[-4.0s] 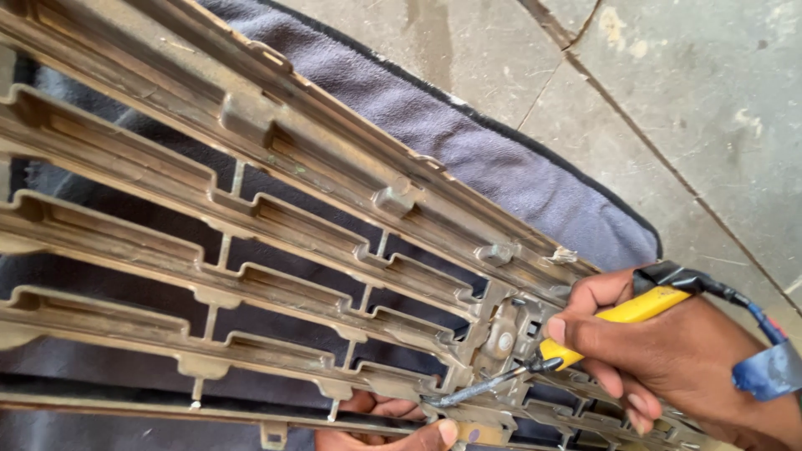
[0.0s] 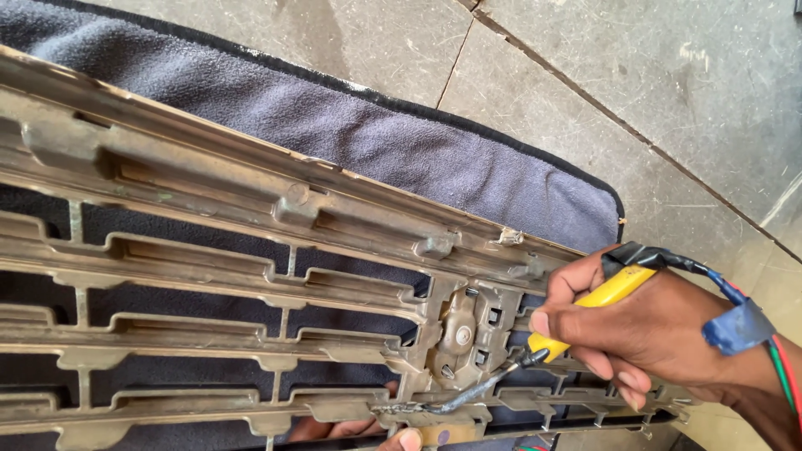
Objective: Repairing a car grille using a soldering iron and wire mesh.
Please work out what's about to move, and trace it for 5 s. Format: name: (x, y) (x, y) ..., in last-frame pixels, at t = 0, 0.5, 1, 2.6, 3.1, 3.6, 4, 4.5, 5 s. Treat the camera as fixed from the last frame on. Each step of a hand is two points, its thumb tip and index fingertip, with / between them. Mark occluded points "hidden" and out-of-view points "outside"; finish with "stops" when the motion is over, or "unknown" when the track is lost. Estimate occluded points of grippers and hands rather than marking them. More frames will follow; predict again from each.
yellow-handled soldering iron: (551, 341) (571, 354) (547, 355) hidden hidden outside outside (617, 431) (586, 387)
beige plastic car grille: hidden hidden (447, 329) (397, 329) (414, 334) (430, 336) (427, 343) stops
right hand: (529, 320)/(577, 348) (560, 343)/(585, 358) (535, 339)/(554, 353) unknown

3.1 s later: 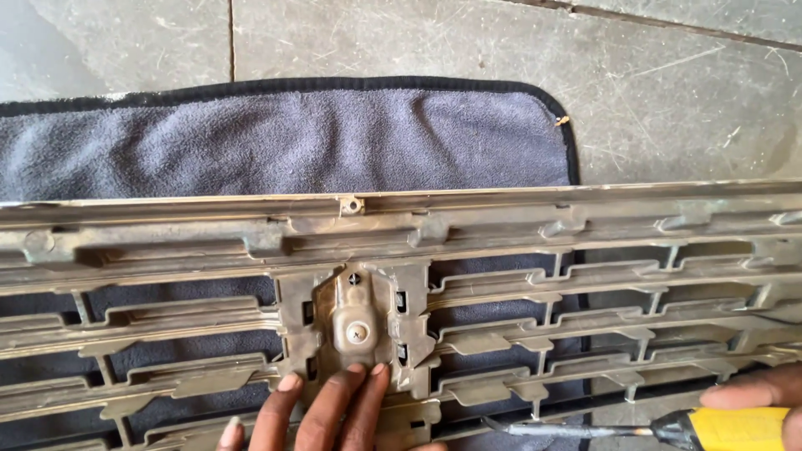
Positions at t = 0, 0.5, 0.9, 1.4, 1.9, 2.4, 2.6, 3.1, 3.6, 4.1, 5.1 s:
yellow-handled soldering iron: hidden (705, 408) (696, 404) (656, 381) (578, 339) (539, 323) (529, 326) (520, 328) (518, 323) (551, 331) (523, 324)
beige plastic car grille: (357, 326) (363, 326) (358, 335) (366, 339) (371, 337) (367, 339) (365, 336) (360, 338) stops
left hand: outside/(375, 376) (443, 435)/(380, 377) (426, 429)/(373, 388) (426, 443)/(373, 384) (425, 438)/(378, 382) (415, 446)/(371, 386) (411, 446)/(372, 387) (403, 443)/(365, 384) (402, 444)/(365, 383) (406, 442)/(366, 384) (399, 445)/(363, 383)

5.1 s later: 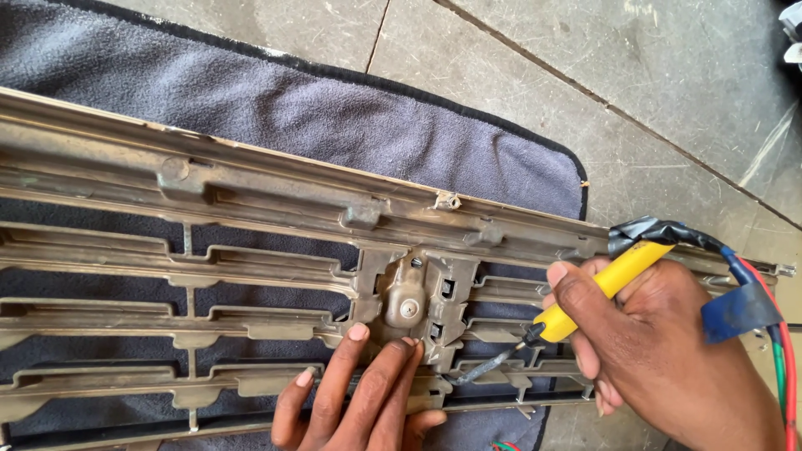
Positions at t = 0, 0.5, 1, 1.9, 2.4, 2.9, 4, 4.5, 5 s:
yellow-handled soldering iron: (559, 319) (580, 324) (562, 324) (550, 320) (547, 327) (544, 327) (564, 328) (569, 320) (567, 326)
left hand: (440, 400)/(404, 344) (440, 398)/(405, 343) (438, 397)/(403, 343) (438, 400)/(405, 344) (397, 370)/(402, 338) unknown
right hand: (553, 277)/(567, 307) (578, 286)/(584, 307) (565, 294)/(573, 308) (547, 287)/(565, 314) (544, 292)/(558, 315) (540, 291)/(559, 321) (567, 305)/(574, 314) (576, 289)/(580, 315) (576, 289)/(578, 309)

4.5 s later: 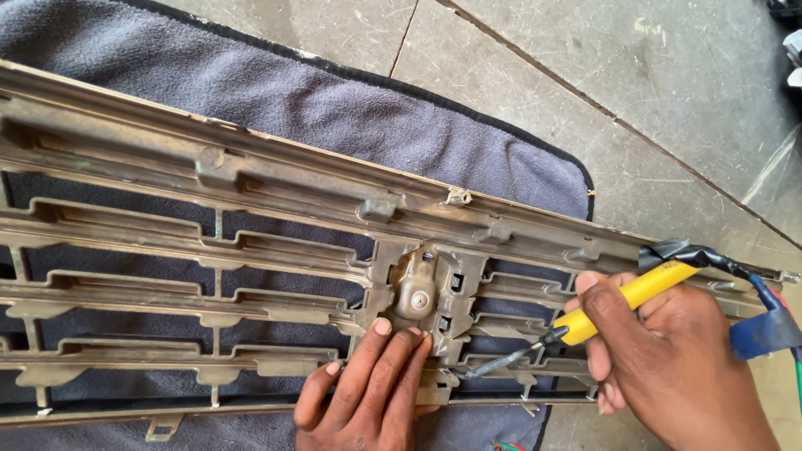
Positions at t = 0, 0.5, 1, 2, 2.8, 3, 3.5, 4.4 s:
yellow-handled soldering iron: (579, 324) (576, 330) (563, 334) (577, 330) (558, 326) (548, 322) (566, 331) (572, 329)
right hand: (586, 295)/(590, 321) (586, 295)/(588, 315) (567, 309)/(584, 327) (575, 297)/(585, 325) (561, 295)/(562, 310) (542, 289)/(563, 320) (557, 301)/(578, 327) (586, 291)/(575, 316)

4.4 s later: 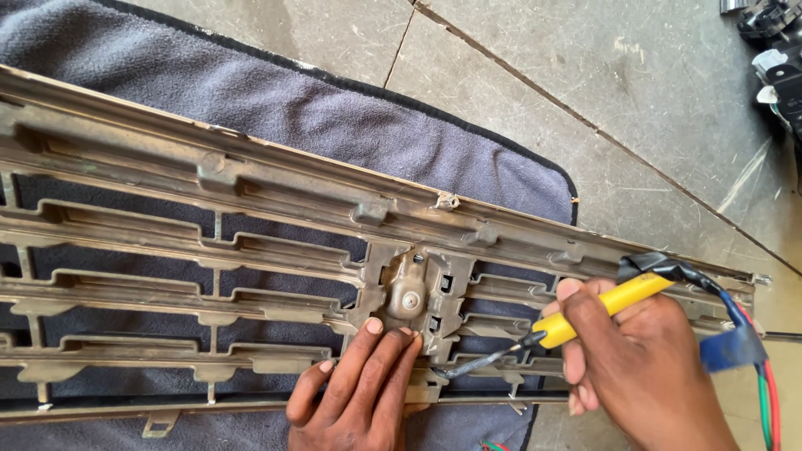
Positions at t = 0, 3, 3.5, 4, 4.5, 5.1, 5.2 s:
yellow-handled soldering iron: (558, 327) outside stops
beige plastic car grille: (411, 294) (438, 322) (432, 314) (429, 315) (434, 321) (436, 318) (445, 321)
left hand: (401, 361)/(411, 333) (432, 438)/(448, 372) (421, 416)/(433, 359) (433, 396)/(431, 361) (431, 394)/(435, 360) (438, 432)/(445, 364) (456, 447)/(440, 369)
right hand: (569, 290)/(559, 314) outside outside/(475, 375) (445, 435)/(464, 376) (454, 437)/(460, 379) outside/(491, 450) outside/(479, 444)

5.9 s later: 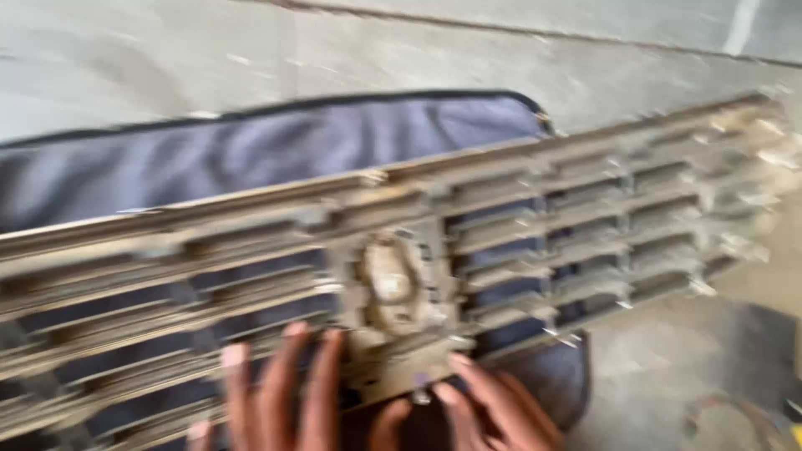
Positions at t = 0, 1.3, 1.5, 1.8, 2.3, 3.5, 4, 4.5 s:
beige plastic car grille: (391, 281) (384, 280) (388, 282) (385, 281) (385, 285) (404, 269) stops
left hand: (384, 398)/(322, 343) (378, 385)/(316, 336) (373, 384)/(320, 335) (380, 384)/(319, 335) (345, 425)/(289, 414) (319, 415)/(322, 387) unknown

